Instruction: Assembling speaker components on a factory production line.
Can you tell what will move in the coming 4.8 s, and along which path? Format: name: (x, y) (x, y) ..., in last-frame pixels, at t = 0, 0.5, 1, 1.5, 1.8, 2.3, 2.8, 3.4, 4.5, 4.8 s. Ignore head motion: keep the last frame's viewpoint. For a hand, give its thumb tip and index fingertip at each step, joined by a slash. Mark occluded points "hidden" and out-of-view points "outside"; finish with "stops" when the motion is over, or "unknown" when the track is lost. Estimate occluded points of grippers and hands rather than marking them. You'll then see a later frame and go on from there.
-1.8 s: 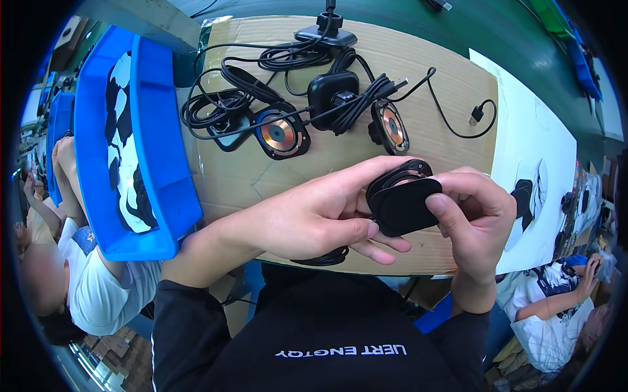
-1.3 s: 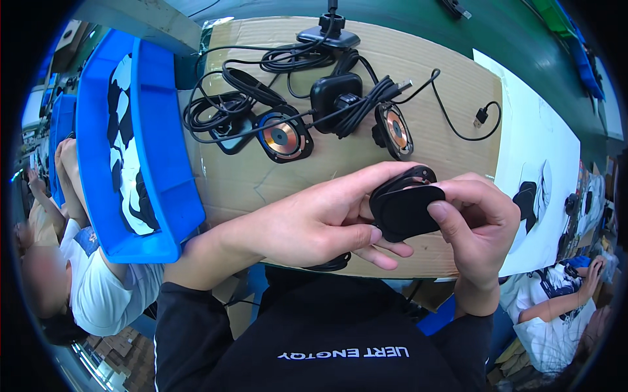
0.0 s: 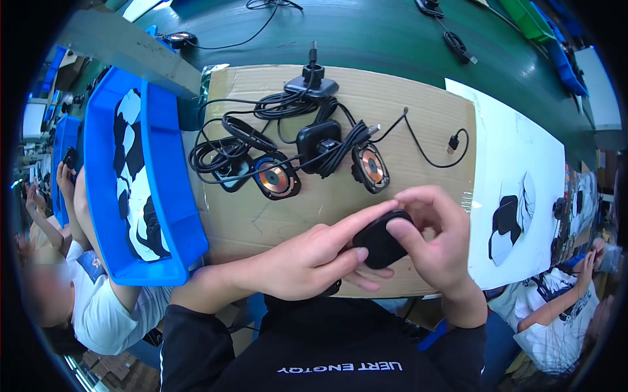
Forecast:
black adhesive pad: (383, 240) (378, 226) (467, 353) hidden hidden hidden hidden hidden hidden hidden
black speaker unit with cable: (379, 236) (373, 226) (466, 354) hidden hidden hidden hidden hidden hidden hidden
black speaker unit with copper coil and cable: (370, 167) (370, 167) (372, 172) (342, 99) outside (346, 190) (408, 219) (352, 217) (411, 254) (395, 279)
left hand: (360, 244)/(389, 202) (362, 259)/(385, 196) (355, 206)/(392, 168) (346, 120)/(337, 90) unknown
right hand: (397, 216)/(401, 191) (400, 231)/(387, 182) (476, 356)/(483, 339) (417, 372)/(422, 371) (458, 302)/(469, 294) (479, 215)/(474, 211) (486, 224)/(489, 212) (493, 247)/(496, 237) (524, 188)/(530, 171) (540, 237)/(558, 213)

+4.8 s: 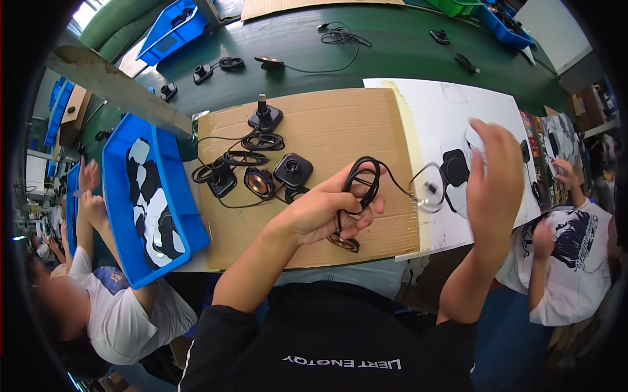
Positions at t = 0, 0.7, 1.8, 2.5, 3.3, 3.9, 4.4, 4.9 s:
black speaker unit with copper coil and cable: (345, 230) (356, 191) (368, 196) (381, 206) (383, 218) (383, 220) (374, 210) (374, 215)
left hand: (357, 204)/(382, 179) (345, 164)/(374, 153) (362, 187)/(385, 182) (375, 195)/(387, 205) (370, 220)/(374, 210) (379, 221)/(380, 213) (377, 221)/(377, 208) (374, 226)/(378, 210)
right hand: (471, 160)/(469, 128) (374, 218)/(377, 205) (378, 206)/(378, 200) (391, 204)/(391, 192) (399, 227)/(397, 214) (401, 226)/(398, 215) (399, 221)/(395, 210) (397, 220)/(396, 215)

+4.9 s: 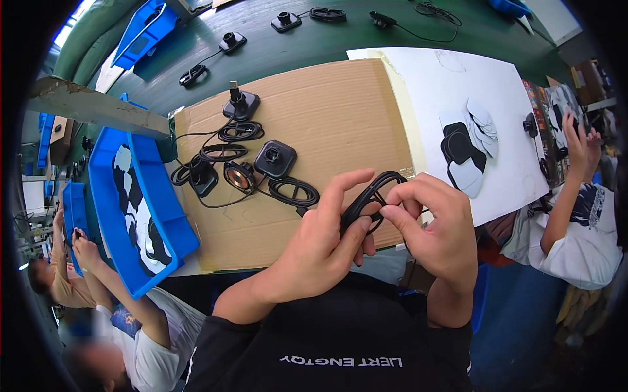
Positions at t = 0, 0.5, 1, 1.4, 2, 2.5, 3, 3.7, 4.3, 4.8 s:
black speaker unit with copper coil and cable: (367, 206) (359, 200) (380, 191) (383, 187) (344, 241) (330, 254) (319, 235) (331, 260) (338, 242) (339, 235)
left hand: (367, 219)/(371, 201) (367, 201)/(360, 189) (368, 196)/(378, 169) (377, 205)/(384, 165) (361, 178)/(377, 156) (354, 193)/(381, 169) (336, 210)/(370, 173) (382, 218)/(403, 192) (359, 190)/(372, 170) (363, 192)/(358, 160)
right hand: (394, 210)/(393, 205) (384, 210)/(382, 205) (400, 201)/(401, 190) (404, 185)/(414, 167) (383, 206)/(384, 173) (389, 217)/(388, 202) (428, 235)/(422, 229) (379, 225)/(368, 220) (374, 223)/(366, 221) (391, 259)/(372, 189)

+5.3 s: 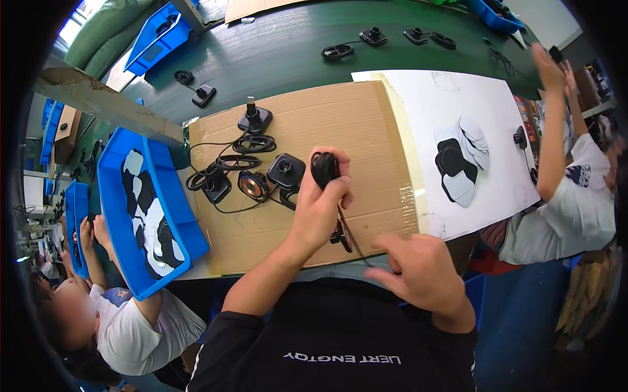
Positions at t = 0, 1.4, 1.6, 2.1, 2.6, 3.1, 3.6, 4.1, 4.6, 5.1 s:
black speaker unit with copper coil and cable: (341, 233) (344, 252) (345, 257) (362, 239) (353, 201) (357, 231) (357, 248) (348, 255) (337, 262) (331, 257)
left hand: (348, 184)/(347, 160) (378, 196)/(369, 207) (380, 183)/(377, 207) (361, 183)/(367, 181) (366, 196)/(363, 176) (370, 219)/(376, 212) (383, 216)/(389, 227) (399, 193)/(398, 216) (377, 169)/(397, 235) (384, 230)/(387, 233)
right hand: (366, 274)/(373, 240) (434, 199)/(431, 191) (388, 211)/(384, 209) (372, 224)/(372, 220) (390, 219)/(387, 208) (384, 224)/(376, 228) (388, 221)/(391, 214) (399, 225)/(402, 199) (394, 235)/(372, 217) (419, 220)/(407, 196)

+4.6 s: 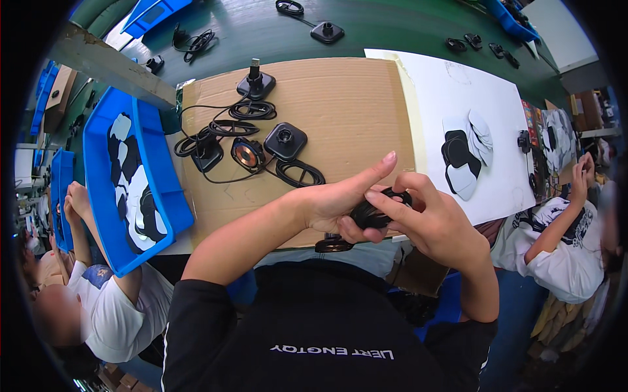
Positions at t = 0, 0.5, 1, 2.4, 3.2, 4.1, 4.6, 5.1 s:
black speaker unit with copper coil and cable: (335, 244) (330, 237) (329, 240) (336, 241) (337, 234) (347, 233) (378, 193) (343, 231)
left hand: (388, 149)/(401, 221) (389, 214)/(391, 217) (383, 191)/(383, 189) (381, 198)/(383, 185) (369, 193)/(382, 179) (373, 192)/(387, 167) (380, 200)/(391, 176) (375, 187)/(381, 167)
right hand: (398, 221)/(378, 199) (427, 208)/(419, 181) (414, 196)/(402, 163) (396, 183)/(403, 178) (396, 212)/(402, 198) (406, 201)/(409, 184) (394, 202)/(396, 187) (381, 194)/(392, 158)

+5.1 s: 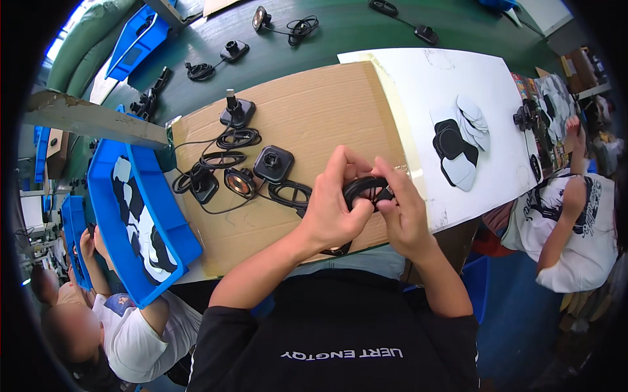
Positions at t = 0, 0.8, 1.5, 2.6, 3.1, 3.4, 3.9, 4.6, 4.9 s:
black speaker unit with copper coil and cable: (339, 245) (322, 241) (340, 184) stops
black speaker unit with cable: (234, 50) (234, 50) (234, 50) (304, 2) (504, 74) (492, 80) (486, 80) stops
black speaker unit with cable: hidden (140, 99) (140, 99) (185, 16) (437, 41) (450, 76) (444, 73) stops
black speaker unit with cable: hidden (170, 30) (170, 30) (170, 30) (170, 30) (170, 30) (199, 56) (210, 41) (217, 30)
left hand: (365, 197)/(368, 177) (361, 184)/(370, 176) (297, 109)/(276, 83) (197, 30)/(199, 11) (435, 58)/(434, 37) (446, 74)/(443, 55) (204, 72)/(205, 61) (242, 46)/(243, 47) (264, 55)/(286, 53)
right hand: (371, 203)/(377, 166) (368, 197)/(372, 148) (344, 63)/(341, 44) (330, 22)/(327, 8) (500, 89)/(502, 73) (493, 99)/(489, 82) (473, 130)/(475, 113) (440, 172)/(443, 142) (446, 167)/(446, 145)

